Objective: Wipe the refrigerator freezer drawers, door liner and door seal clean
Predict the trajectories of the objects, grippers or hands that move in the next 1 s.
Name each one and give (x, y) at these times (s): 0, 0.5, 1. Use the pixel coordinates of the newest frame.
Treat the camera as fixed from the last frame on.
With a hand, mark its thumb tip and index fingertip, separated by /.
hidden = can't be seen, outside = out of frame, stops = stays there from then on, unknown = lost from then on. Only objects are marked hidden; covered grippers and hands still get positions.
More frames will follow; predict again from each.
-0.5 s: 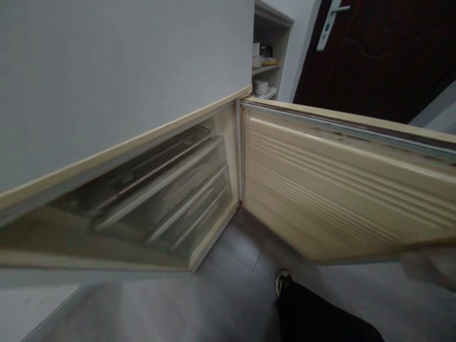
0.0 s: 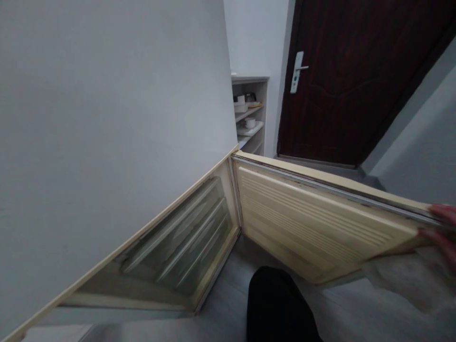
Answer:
cream freezer door: hidden (328, 236) (357, 238)
white cleaning cloth: hidden (446, 300) outside

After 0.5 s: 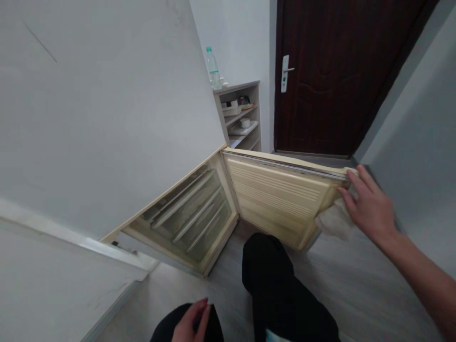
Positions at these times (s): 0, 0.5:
white cleaning cloth: (335, 221) (260, 279)
left hand: (209, 308)/(211, 303) (255, 280)/(242, 258)
right hand: (342, 188)/(347, 174) (258, 239)/(259, 248)

